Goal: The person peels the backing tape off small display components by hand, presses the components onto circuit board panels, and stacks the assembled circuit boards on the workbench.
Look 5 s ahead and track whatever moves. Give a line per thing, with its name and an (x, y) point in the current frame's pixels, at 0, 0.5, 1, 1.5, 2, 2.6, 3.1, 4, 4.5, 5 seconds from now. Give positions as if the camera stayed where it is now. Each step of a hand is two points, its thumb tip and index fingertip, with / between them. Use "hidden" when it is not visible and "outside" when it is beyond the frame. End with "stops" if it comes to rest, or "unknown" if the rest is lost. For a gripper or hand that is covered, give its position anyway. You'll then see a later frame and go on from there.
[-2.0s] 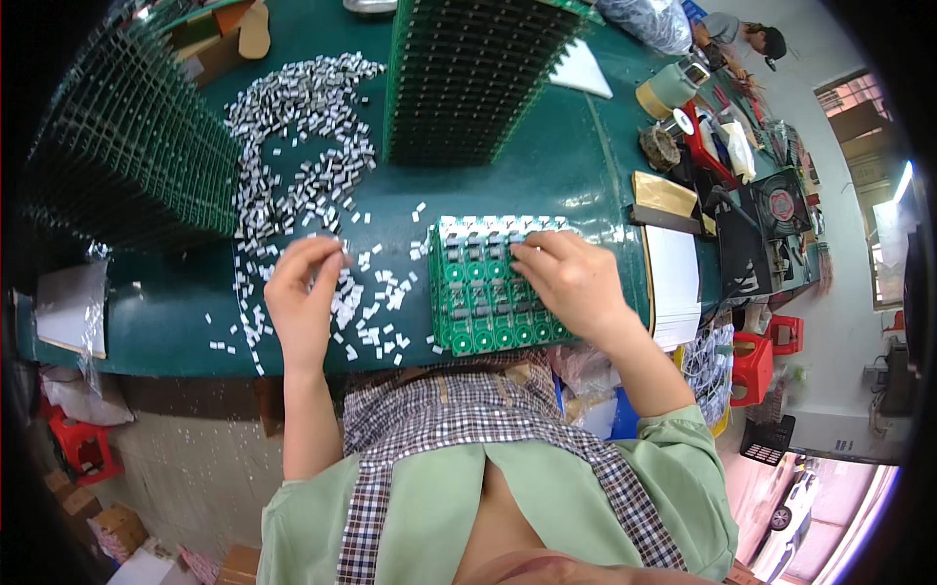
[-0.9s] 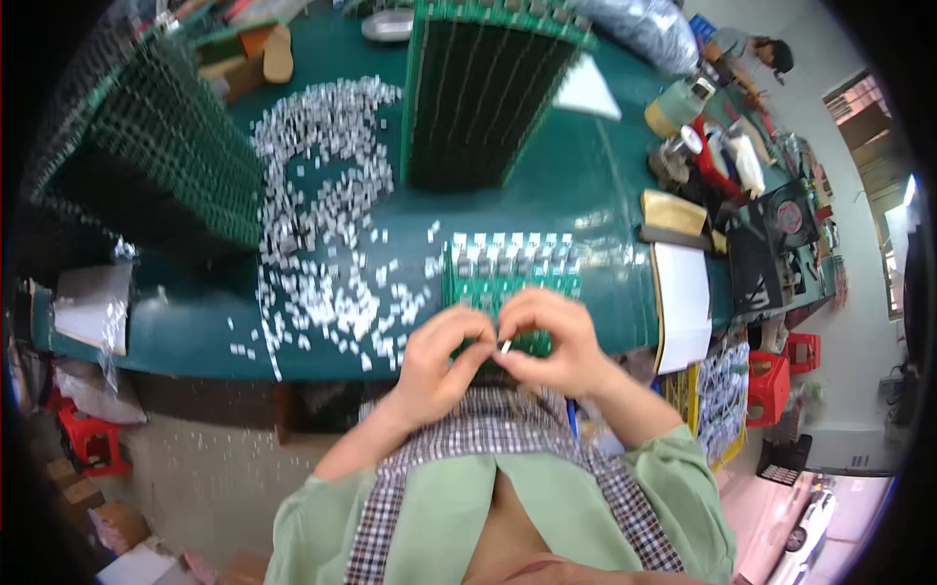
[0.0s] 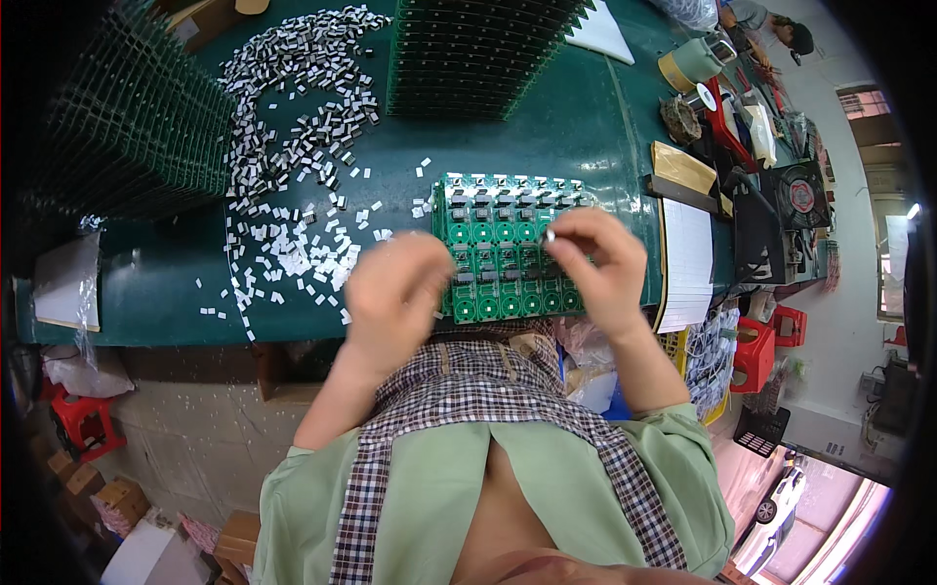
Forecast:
small display component: (549, 237) (534, 247) (528, 266) (556, 210) (547, 214) (546, 215) hidden hidden hidden hidden
small display component: hidden hidden hidden hidden (351, 197) (352, 190) (453, 246) (514, 302) (520, 294) (580, 221)
left hand: (431, 263)/(439, 256) (478, 257)/(482, 238) (504, 274)/(505, 264) (336, 204)/(330, 188) (345, 205)/(343, 192) (343, 200)/(341, 188) (438, 257)/(434, 224) (498, 305)/(497, 296) (500, 301)/(499, 286) (345, 199)/(343, 184)
right hand: (548, 246)/(553, 231) (538, 255)/(535, 235) (532, 274)/(532, 256) (567, 217)/(567, 207) (558, 222)/(557, 212) (568, 227)/(555, 214) (510, 266)/(512, 225) (506, 304)/(515, 288) (520, 302)/(528, 284) (590, 224)/(591, 213)

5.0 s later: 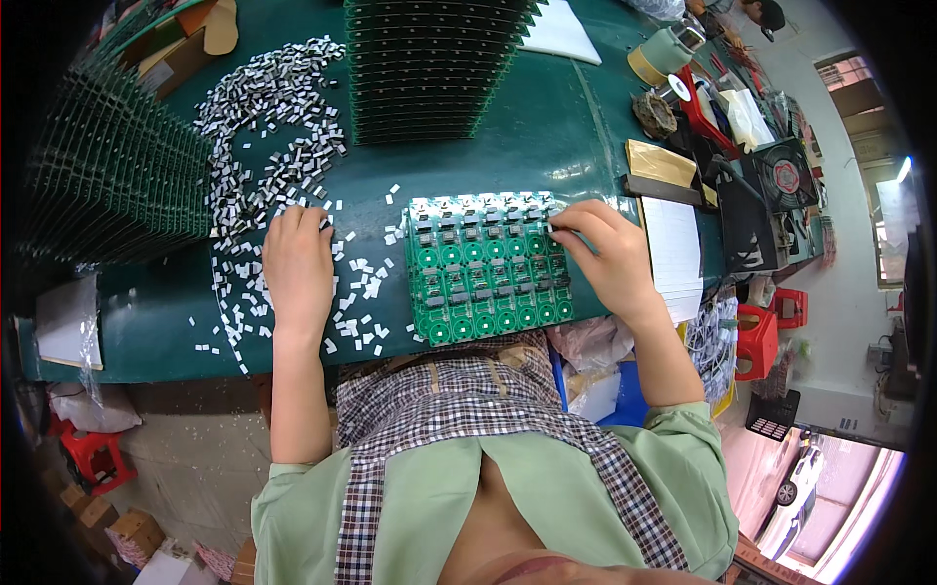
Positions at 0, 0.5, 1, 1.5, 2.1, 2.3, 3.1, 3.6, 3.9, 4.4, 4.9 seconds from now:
small display component: hidden (332, 210) (349, 226) (483, 299) (473, 326) (489, 335) (560, 219) stops
left hand: (322, 230)/(319, 215) (326, 217)/(328, 204) (339, 228)/(344, 214) (473, 308)/(468, 287) (461, 328)/(459, 320) (472, 337)/(473, 329) (323, 240)/(318, 211) (321, 235)/(322, 221) unknown
right hand: (562, 232)/(561, 220) (549, 231)/(547, 222) (549, 236)/(547, 224) (488, 316)/(491, 288) (479, 336)/(482, 315) (484, 342)/(483, 323) (570, 225)/(571, 213) (562, 231)/(561, 222) stops

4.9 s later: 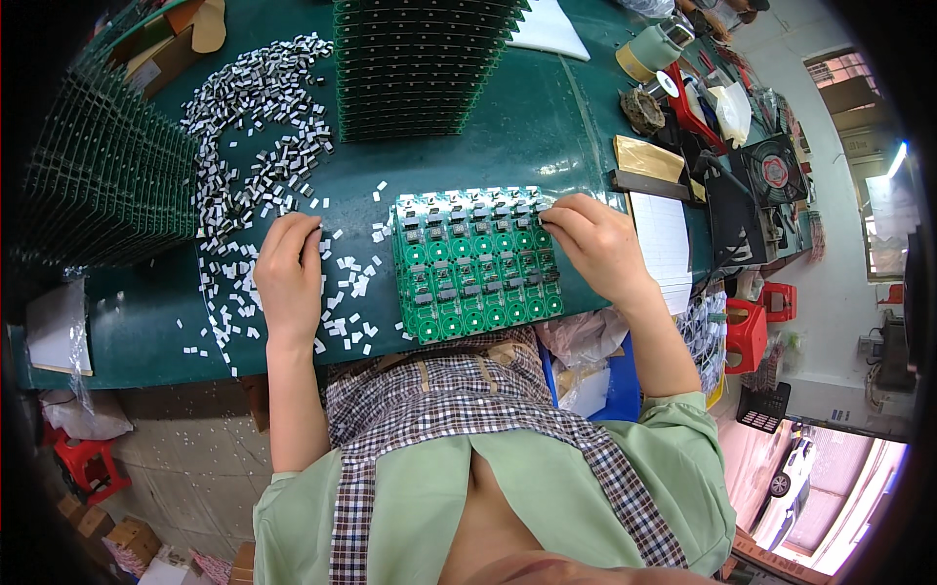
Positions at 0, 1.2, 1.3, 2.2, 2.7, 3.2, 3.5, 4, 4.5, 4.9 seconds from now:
small display component: (321, 225) (444, 301) (445, 301) (433, 327) (456, 322) (466, 312) (466, 319) (440, 256) (413, 260) (410, 306)
left hand: (311, 234)/(312, 221) (447, 292)/(442, 280) (447, 292)/(442, 282) (445, 314)/(439, 304) (455, 311)/(451, 304) (462, 308)/(460, 301) (463, 312)/(462, 295) (300, 237)/(293, 206) (297, 241)/(294, 227) (305, 247)/(301, 225)
right hand: (554, 228)/(552, 217) (459, 297)/(457, 272) (460, 297)/(460, 273) (458, 323)/(461, 300) (471, 318)/(473, 294) (476, 307)/(482, 288) (479, 313)/(486, 294) (470, 257)/(467, 242) (456, 261)/(449, 247) (455, 307)/(444, 301)

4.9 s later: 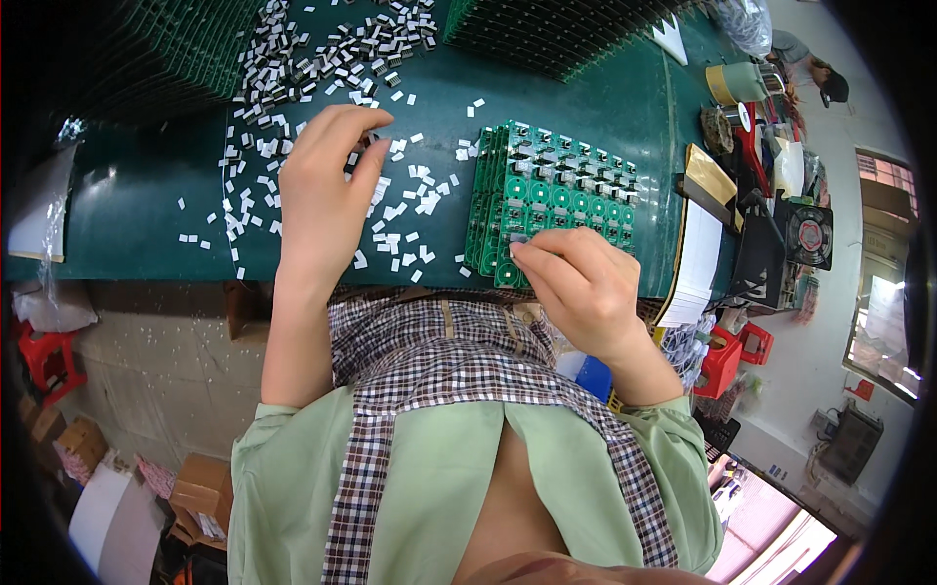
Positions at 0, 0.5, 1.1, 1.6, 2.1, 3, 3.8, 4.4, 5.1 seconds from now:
small display component: (373, 136) (465, 225) (498, 261) (518, 268) (525, 285) (559, 252) (548, 246) (539, 241) (539, 241)
small display component: hidden hidden hidden hidden hidden hidden (519, 277) (540, 289) (544, 287)
left hand: (374, 145)/(379, 118) (453, 234)/(462, 187) (487, 261)/(509, 213) (495, 279)/(492, 260) (500, 285)/(504, 274) (451, 225)/(458, 213) (503, 278)/(518, 211) (514, 290)/(517, 273) (518, 291)/(521, 277)
right hand: (530, 259)/(527, 251) (524, 288)/(537, 253) (504, 265)/(513, 250) (518, 278)/(526, 253) (516, 293)/(527, 274) (559, 261)/(571, 247) (514, 299)/(522, 259) (526, 298)/(542, 268) (533, 296)/(542, 270)

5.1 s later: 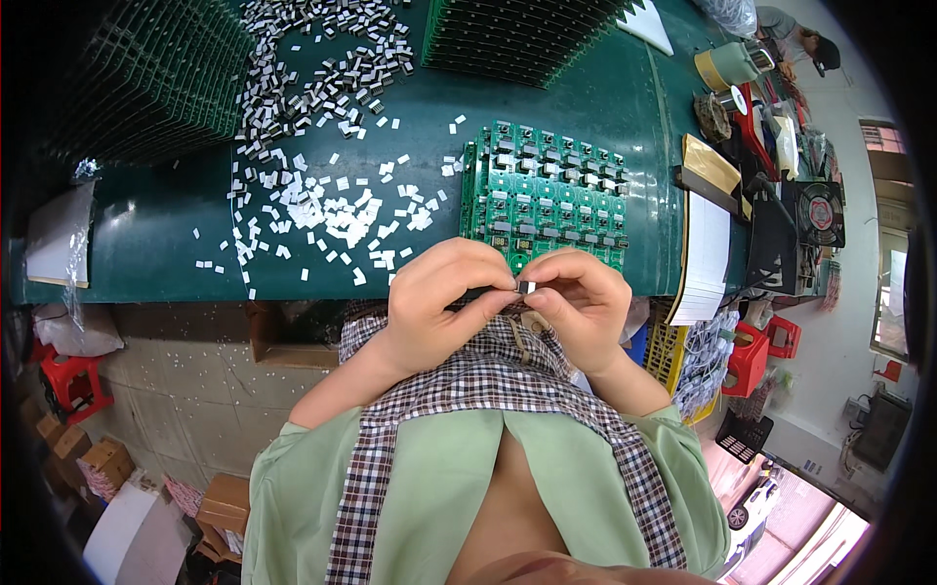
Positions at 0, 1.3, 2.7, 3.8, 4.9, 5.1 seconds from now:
small display component: (527, 287) (558, 243) (546, 246) stops
small display component: hidden hidden (530, 312) (528, 301) (569, 247) (569, 246)
small display component: hidden hidden hidden hidden (302, 162) (368, 189)
left hand: (507, 295)/(506, 280) (338, 195)/(336, 173) (507, 311)/(508, 298) (511, 306)/(514, 289) (292, 177)/(291, 158) (353, 196)/(362, 176)
right hand: (521, 298)/(528, 271) (565, 252)/(572, 237) (515, 319)/(521, 296) (521, 309)/(536, 294) (579, 257)/(580, 246) (579, 257)/(579, 246)

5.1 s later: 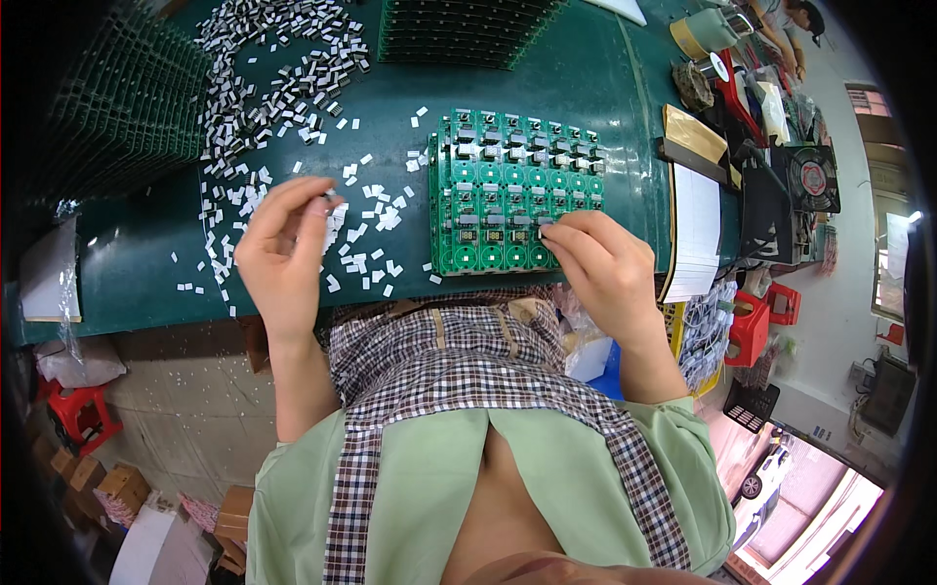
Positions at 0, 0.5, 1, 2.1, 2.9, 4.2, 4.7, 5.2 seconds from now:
small display component: (331, 195) (482, 271) (503, 291) (570, 233) hidden (562, 238) (562, 238) hidden
small display component: hidden hidden hidden (253, 174) (474, 279) (507, 288) (525, 298) (568, 246)
left hand: (317, 203)/(324, 182) (466, 281)/(468, 250) (485, 294)/(480, 282) (251, 173)/(244, 160) (465, 291)/(467, 251) (484, 292)/(485, 269) (505, 303)/(501, 290) (405, 240)/(416, 222)
right hand: (557, 243)/(556, 231) (522, 280)/(528, 247) (498, 298)/(508, 274) (586, 243)/(582, 232) (527, 297)/(534, 258) (503, 300)/(511, 274) (512, 305)/(525, 283) (564, 254)/(576, 236)

